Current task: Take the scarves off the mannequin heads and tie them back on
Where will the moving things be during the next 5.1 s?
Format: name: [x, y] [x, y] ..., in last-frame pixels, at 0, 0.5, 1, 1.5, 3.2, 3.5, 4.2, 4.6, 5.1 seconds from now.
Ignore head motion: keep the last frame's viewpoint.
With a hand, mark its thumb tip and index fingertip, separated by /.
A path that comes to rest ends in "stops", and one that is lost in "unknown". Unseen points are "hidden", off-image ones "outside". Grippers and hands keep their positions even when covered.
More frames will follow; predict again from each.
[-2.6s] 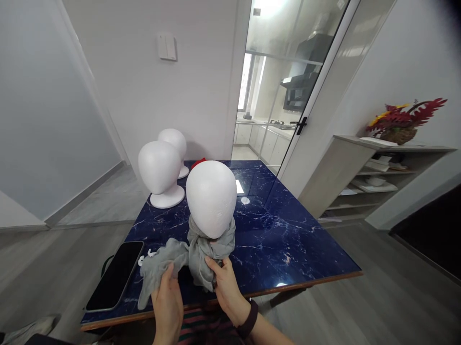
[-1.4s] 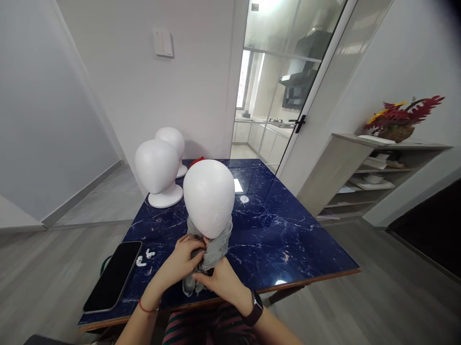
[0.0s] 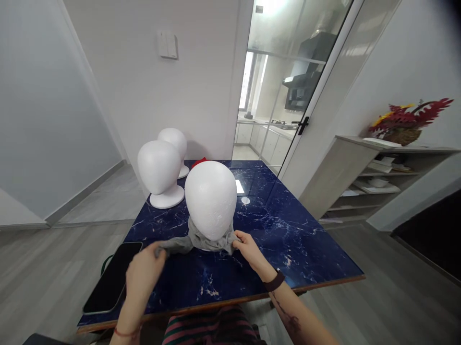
white foam mannequin head: [210, 198] [210, 198] [210, 198] [210, 198] hidden hidden [264, 148] stops
grey scarf: [209, 244] [214, 264] [213, 260] [213, 262] hidden hidden [258, 174] stops
coral orange scarf: hidden hidden hidden hidden [210, 188] [210, 188] [210, 188] [208, 188] [224, 202]
left hand: [166, 250]/[168, 246] [207, 271]/[208, 271] [210, 262]/[201, 258] [184, 242]/[176, 232] [230, 208]/[232, 206] [231, 208]/[233, 206] [229, 209]/[232, 206] [213, 206]/[214, 205] [174, 195]/[151, 191]
right hand: [235, 244]/[231, 243] [223, 269]/[221, 275] [227, 286]/[221, 276] [242, 231]/[240, 220] unknown

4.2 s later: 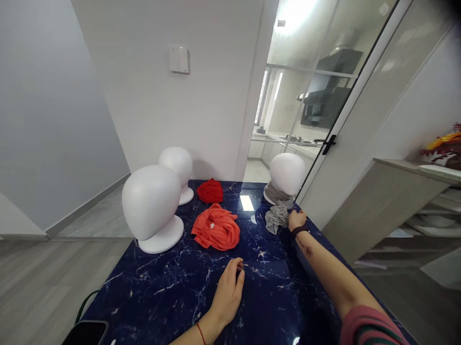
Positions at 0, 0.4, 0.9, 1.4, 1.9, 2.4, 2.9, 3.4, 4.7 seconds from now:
white foam mannequin head: [152, 204] [152, 204] [152, 203] [177, 218] [215, 241] [214, 245] stops
coral orange scarf: [216, 228] [214, 228] [234, 251] [258, 258] [281, 263] [282, 269] outside outside outside
left hand: [242, 271]/[245, 262] [219, 262]/[220, 260] [169, 234]/[141, 228] unknown

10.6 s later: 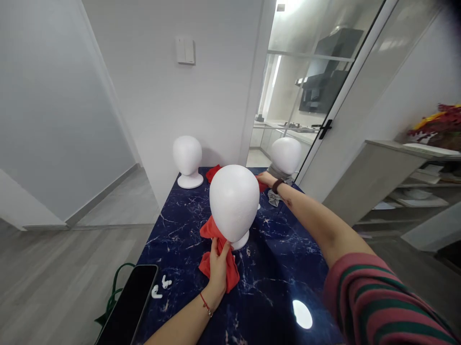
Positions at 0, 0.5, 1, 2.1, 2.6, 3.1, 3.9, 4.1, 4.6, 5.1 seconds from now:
coral orange scarf: [218, 244] [219, 244] [220, 243] [218, 243] [227, 240] [225, 242] [229, 251] [230, 258] [236, 259] [238, 266]
left hand: [229, 240]/[221, 232] [231, 241]/[224, 232] [231, 242]/[224, 232] [214, 235]/[213, 230] [214, 228]/[211, 214] [221, 244]/[216, 236] [228, 261]/[233, 261] [225, 261]/[230, 253] [251, 303]/[261, 302] [241, 287]/[234, 264]

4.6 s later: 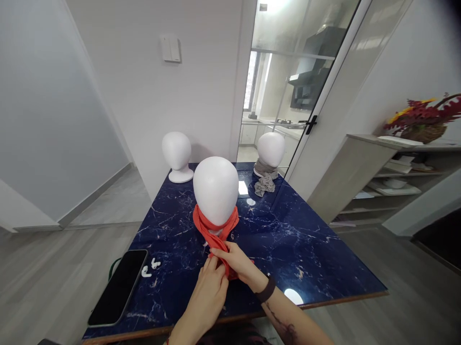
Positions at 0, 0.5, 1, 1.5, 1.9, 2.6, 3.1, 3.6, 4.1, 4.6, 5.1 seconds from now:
coral orange scarf: [216, 240] [218, 247] [216, 236] [222, 238] [220, 234] [217, 235] [215, 233] [214, 232] [215, 230] [216, 234] [291, 204]
left hand: [227, 274]/[236, 273] [221, 263]/[217, 246] [215, 246]/[216, 238] [208, 248]/[225, 233] [212, 243]/[219, 236] [213, 237]/[204, 232] [206, 246]/[207, 246] [191, 238]/[191, 245] [217, 255]/[220, 258] [225, 264]/[218, 271] [196, 216]/[197, 210]
right hand: [212, 249]/[212, 251] [220, 244]/[215, 241] [228, 247]/[220, 234] unknown

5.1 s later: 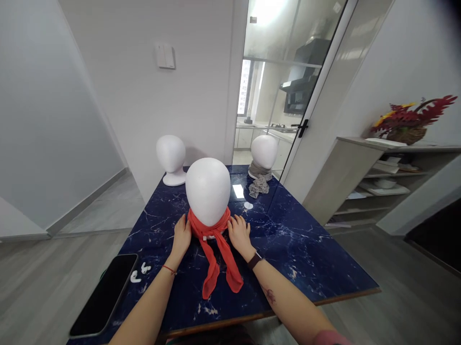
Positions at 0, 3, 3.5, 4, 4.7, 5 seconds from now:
right hand: [230, 223]/[230, 217] [317, 223]/[318, 223] [319, 222]/[317, 223] [266, 228]/[265, 222] [219, 205]/[216, 195] [204, 185]/[205, 172]

